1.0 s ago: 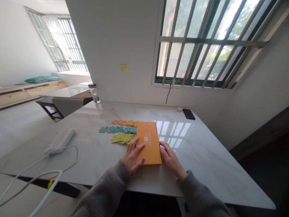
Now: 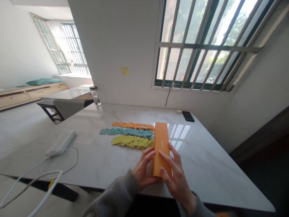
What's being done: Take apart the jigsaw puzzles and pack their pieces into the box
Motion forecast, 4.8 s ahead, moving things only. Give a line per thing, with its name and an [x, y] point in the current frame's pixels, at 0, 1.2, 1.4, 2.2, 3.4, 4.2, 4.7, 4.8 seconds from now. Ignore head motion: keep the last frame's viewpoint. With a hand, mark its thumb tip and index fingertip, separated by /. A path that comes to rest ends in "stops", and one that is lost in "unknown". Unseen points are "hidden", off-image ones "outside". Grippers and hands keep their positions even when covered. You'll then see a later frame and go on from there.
orange puzzle box: [162, 149] [180, 143] [192, 138] [204, 130] stops
row of blue puzzle pieces: [127, 132] [127, 132] [127, 132] [127, 132] [128, 131] [135, 132] stops
left hand: [160, 180]/[155, 151] [162, 167]/[165, 158] [162, 169]/[166, 163] [162, 171]/[166, 167] [105, 133]/[102, 130] [123, 133]/[117, 128] [120, 132]/[118, 128] [120, 132]/[119, 128]
right hand: [162, 166]/[160, 152] [169, 154]/[165, 149] [182, 147]/[177, 142] [196, 135]/[190, 135] [154, 145]/[151, 139] [153, 139]/[152, 133] stops

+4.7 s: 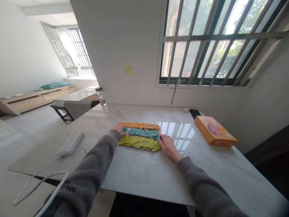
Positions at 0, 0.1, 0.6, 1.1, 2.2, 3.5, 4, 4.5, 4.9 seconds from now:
row of blue puzzle pieces: [141, 133] [141, 133] [143, 133] [142, 133] [143, 128] stops
row of green puzzle pieces: [140, 143] [140, 143] [140, 143] [141, 144] [145, 136] [142, 135] [144, 135] stops
left hand: [125, 133]/[123, 128] [126, 133]/[124, 128] [127, 129]/[126, 129] [130, 137]/[127, 129] [136, 139]/[132, 130] [129, 124]/[128, 122] [136, 140]/[133, 130] [130, 136]/[133, 131] [129, 136]/[131, 133]
right hand: [160, 140]/[158, 134] [160, 140]/[158, 134] [159, 140]/[158, 133] [150, 151]/[153, 135] [158, 139]/[158, 131] [153, 143]/[152, 134] [153, 144]/[152, 134] [155, 143]/[155, 133] [155, 143]/[154, 133]

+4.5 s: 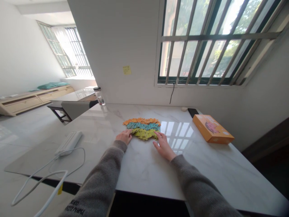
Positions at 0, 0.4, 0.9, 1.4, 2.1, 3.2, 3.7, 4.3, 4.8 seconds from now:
small stack of puzzle pieces: hidden hidden hidden [143, 139] [149, 143] [151, 144] [151, 145] [151, 145] [155, 144]
left hand: [130, 135]/[132, 131] [128, 135]/[130, 132] [138, 141]/[141, 132] [143, 142]/[146, 137] [148, 149]/[150, 140] [142, 140]/[146, 132] [138, 135]/[141, 130] [134, 134]/[135, 129] [150, 149]/[153, 142]
right hand: [155, 142]/[154, 132] [154, 142]/[154, 132] [153, 143]/[152, 133] [156, 139]/[153, 132] [152, 147]/[149, 137] [154, 145]/[152, 139] [154, 145]/[152, 139] [154, 144]/[152, 139] [161, 142]/[158, 140]

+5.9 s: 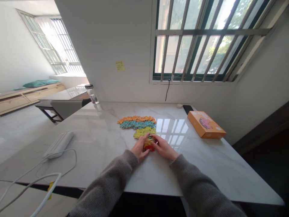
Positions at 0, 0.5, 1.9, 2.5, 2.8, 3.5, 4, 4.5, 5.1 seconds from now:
small stack of puzzle pieces: [149, 144] [149, 144] [146, 142] [147, 146] [149, 148] stops
red and yellow puzzle piece: hidden hidden hidden [159, 145] [161, 147] [167, 145] [169, 144] [172, 143] [172, 143]
left hand: [149, 149]/[150, 134] [149, 150]/[151, 138] [148, 144]/[147, 137] [148, 148]/[148, 138] [148, 149]/[148, 140] [149, 151]/[149, 142] [149, 150]/[148, 142] [148, 146]/[145, 143] [147, 148]/[148, 139]
right hand: [153, 143]/[150, 136] [155, 146]/[153, 144] [156, 141]/[153, 139] [156, 148]/[155, 140] [159, 151]/[158, 142] [167, 142]/[163, 139] [158, 145]/[156, 140] [153, 151]/[151, 142] [158, 138]/[159, 142]

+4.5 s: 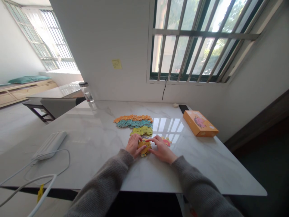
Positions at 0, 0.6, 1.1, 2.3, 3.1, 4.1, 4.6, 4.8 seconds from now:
yellow patterned puzzle piece: [147, 140] [151, 139] [154, 138] [168, 137] [166, 140] [178, 135] [171, 139] [168, 140]
left hand: [145, 146]/[142, 142] [143, 147]/[144, 138] [147, 151]/[147, 140] [144, 148]/[145, 137] stops
right hand: [149, 150]/[147, 141] [155, 137]/[155, 141] [158, 136]/[158, 140] [169, 131]/[167, 133] [165, 144]/[163, 135] [177, 130]/[173, 129] [170, 134]/[168, 133] [164, 141]/[164, 135]

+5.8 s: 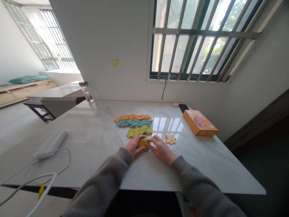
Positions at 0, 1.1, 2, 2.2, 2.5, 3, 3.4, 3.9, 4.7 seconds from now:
small stack of puzzle pieces: [144, 145] [149, 151] [150, 149] [154, 151] [155, 151] [154, 152] [151, 148] [149, 147] [149, 148]
yellow puzzle piece with green patch: [144, 143] [140, 140] [125, 146] [123, 146] [123, 146] [123, 146] [123, 146] [123, 146] hidden
green and blue puzzle piece: hidden hidden hidden hidden hidden [155, 152] [152, 155] [122, 145] [122, 146]
left hand: [144, 148]/[145, 137] [140, 141]/[138, 139] [127, 142]/[129, 138] [148, 154]/[150, 145] [151, 157]/[153, 146] [150, 160]/[153, 148] [153, 161]/[154, 151] [122, 148]/[123, 143] [146, 157]/[146, 147]
right hand: [150, 146]/[147, 143] [148, 154]/[146, 139] [152, 145]/[149, 136] [157, 142]/[152, 135] [160, 155]/[157, 141] [158, 158]/[156, 149] [157, 151]/[154, 146] [159, 149]/[154, 143] [159, 150]/[154, 146]

